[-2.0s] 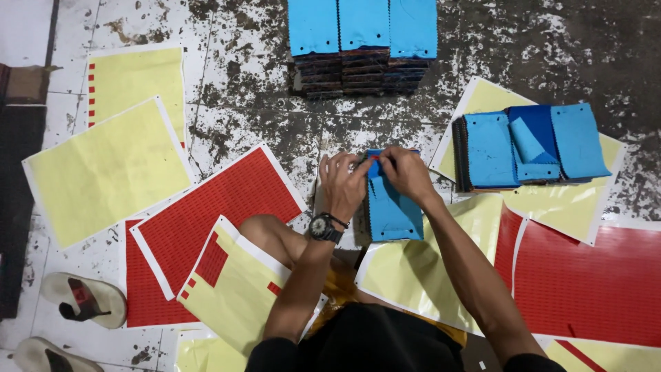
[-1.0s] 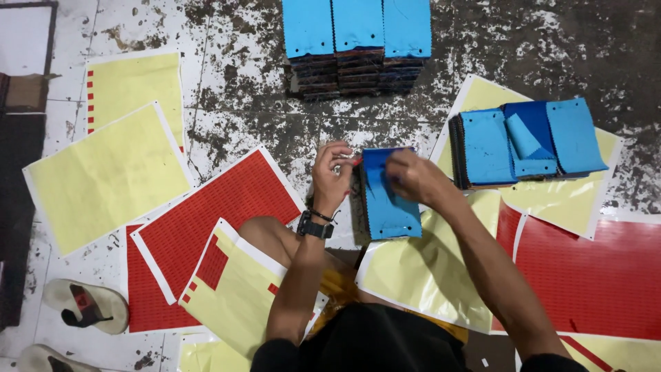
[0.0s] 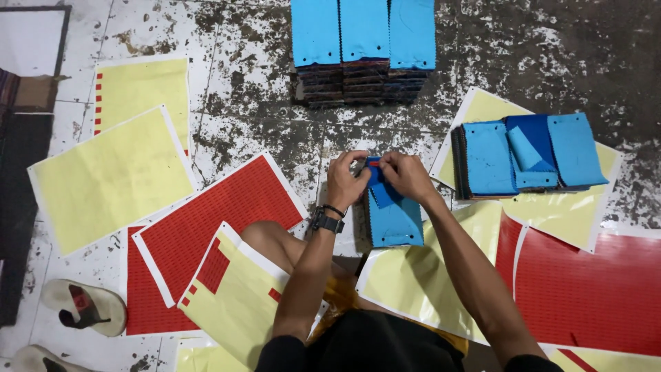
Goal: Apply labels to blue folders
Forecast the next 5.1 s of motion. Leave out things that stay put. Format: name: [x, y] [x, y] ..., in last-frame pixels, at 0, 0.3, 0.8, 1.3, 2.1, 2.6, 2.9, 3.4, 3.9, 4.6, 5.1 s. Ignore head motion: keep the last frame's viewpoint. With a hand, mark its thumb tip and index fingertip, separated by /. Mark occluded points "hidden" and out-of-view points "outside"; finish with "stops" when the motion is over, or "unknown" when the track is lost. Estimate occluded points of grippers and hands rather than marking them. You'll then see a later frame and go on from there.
small red label: hidden hidden [346, 157] [359, 170] [374, 176] [374, 167] [374, 164] hidden hidden hidden hidden
small red label: hidden hidden hidden hidden hidden hidden hidden hidden [348, 183] [362, 181] [372, 180]
small red label: hidden hidden hidden hidden hidden hidden hidden hidden [346, 189] [362, 190] [365, 187]
left hand: [365, 172]/[367, 156] [373, 166]/[368, 158] [353, 161]/[349, 144] [352, 167]/[352, 154] [365, 172]/[367, 158] [362, 171]/[367, 157] [366, 171]/[368, 153] [374, 166]/[372, 155] [358, 154]/[357, 146] [377, 153]/[383, 147] [374, 152]/[374, 149]
right hand: [381, 171]/[381, 171] [379, 169]/[380, 169] [384, 159]/[384, 163] [386, 158]/[389, 161] [383, 176]/[381, 175] [383, 176]/[381, 174] [382, 170]/[381, 169] [388, 165]/[386, 151] [386, 160]/[394, 169] [378, 183]/[372, 175] [378, 183]/[375, 181]

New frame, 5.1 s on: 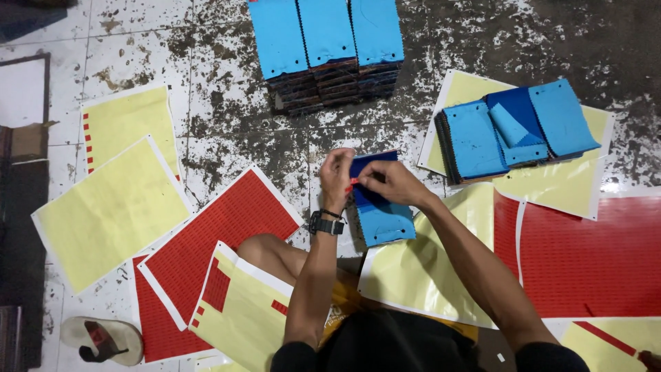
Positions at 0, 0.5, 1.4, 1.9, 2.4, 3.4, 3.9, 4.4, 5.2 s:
small red label: [354, 181] [355, 165] hidden hidden hidden hidden hidden hidden hidden
small red label: [349, 189] [347, 193] [338, 191] [356, 186] [358, 165] hidden hidden hidden hidden
left hand: [352, 153]/[353, 150] [354, 167]/[350, 158] [338, 162]/[338, 157] [352, 155]/[356, 153] [346, 167]/[349, 157] [340, 158]/[337, 154] [346, 148]/[362, 145] [355, 166]/[355, 159] [344, 172]/[344, 167]
right hand: [360, 184]/[358, 181] [361, 168]/[359, 165] [380, 190]/[381, 184] [362, 188]/[359, 186] [365, 169]/[366, 169] [370, 164]/[379, 170] [359, 192]/[355, 189] [368, 180]/[367, 177] [365, 169]/[366, 169]

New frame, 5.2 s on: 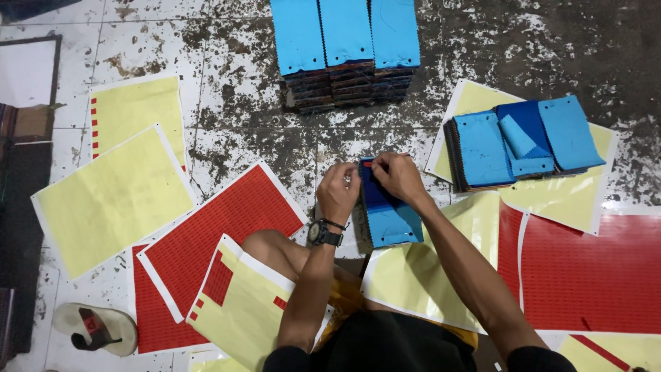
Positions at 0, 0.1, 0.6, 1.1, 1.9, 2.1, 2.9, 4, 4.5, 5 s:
yellow backing sheet partly covered with red labels: [446, 265] [446, 265] [446, 265] [446, 265] [446, 265] [446, 265] [446, 265] [464, 260] stops
left hand: [353, 171]/[353, 166] [355, 176]/[360, 172] [355, 178]/[365, 166] [359, 165]/[364, 160] [368, 165]/[376, 166] [366, 164]/[374, 167] [370, 163]/[376, 167] [482, 299]/[494, 286] [486, 297]/[487, 292] [492, 295]/[488, 289]
right hand: [372, 169]/[374, 169] [374, 170]/[375, 169] [378, 167]/[378, 153] [376, 158]/[384, 164] [393, 211]/[372, 187] [385, 190]/[374, 168] [394, 247]/[385, 239] [482, 296]/[494, 291] [486, 290]/[495, 291] [492, 297]/[493, 292]

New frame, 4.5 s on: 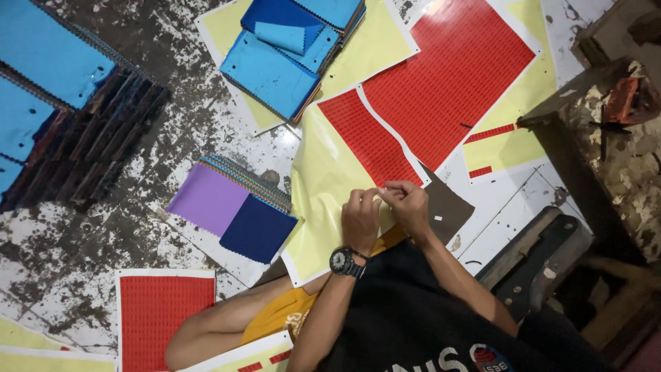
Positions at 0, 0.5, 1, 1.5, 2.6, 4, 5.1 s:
left hand: [380, 198]/[378, 192] [383, 192]/[377, 189] [377, 196]/[363, 173] [369, 194]/[352, 172] [363, 193]/[352, 172] [365, 186]/[346, 168] [314, 185]/[306, 169]
right hand: [377, 190]/[386, 182] [385, 192]/[384, 185] [377, 193]/[381, 184] [373, 186]/[380, 179] [369, 182]/[379, 175] [380, 176]/[382, 165] [366, 178]/[375, 169]

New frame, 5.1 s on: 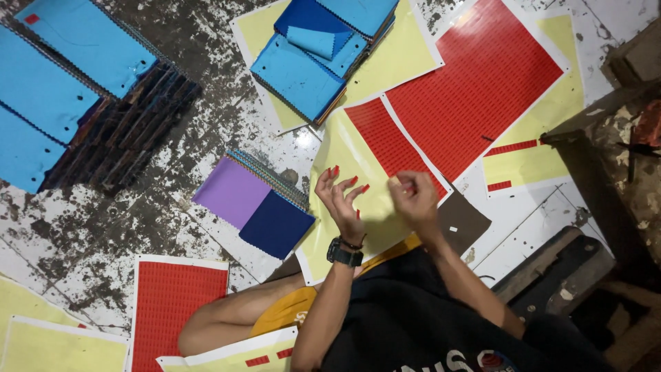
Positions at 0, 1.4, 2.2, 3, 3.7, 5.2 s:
yellow backing sheet partly covered with red labels: [366, 183] [366, 183] [366, 182] [366, 183] [366, 184] [362, 197]
small red label: [366, 188] [365, 190] [358, 189] [358, 193] [360, 196] [234, 240]
left hand: [335, 186]/[327, 170] [340, 184]/[335, 174] [328, 184]/[321, 174] [331, 189]/[326, 177] [331, 191]/[328, 178] [205, 252]/[237, 237]
right hand: [385, 183]/[395, 175] [390, 178]/[397, 175] [391, 174]/[400, 166] [389, 179]/[395, 173] [388, 179]/[396, 174] [243, 232]/[238, 228]

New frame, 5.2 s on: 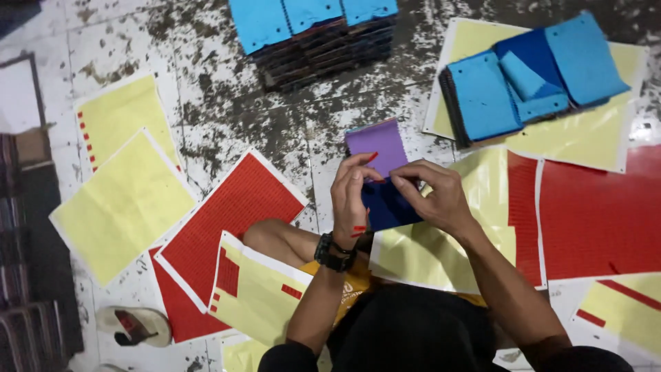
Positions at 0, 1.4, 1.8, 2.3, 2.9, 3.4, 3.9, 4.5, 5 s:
small red label: [382, 180] [352, 139] hidden hidden hidden hidden hidden hidden hidden
left hand: [358, 173]/[381, 179] [338, 157]/[346, 146] [343, 153]/[349, 140] [330, 157]/[328, 129] [337, 155]/[341, 130] [338, 149]/[349, 141] [331, 156]/[339, 141] [338, 156]/[339, 136] [326, 157]/[337, 143]
right hand: [392, 179]/[392, 173] [360, 142]/[359, 140] [363, 145]/[365, 134] [355, 136]/[356, 137] [358, 148]/[355, 146] [362, 143]/[361, 142] [358, 138]/[357, 137] [355, 153]/[354, 147] [359, 146]/[359, 146]

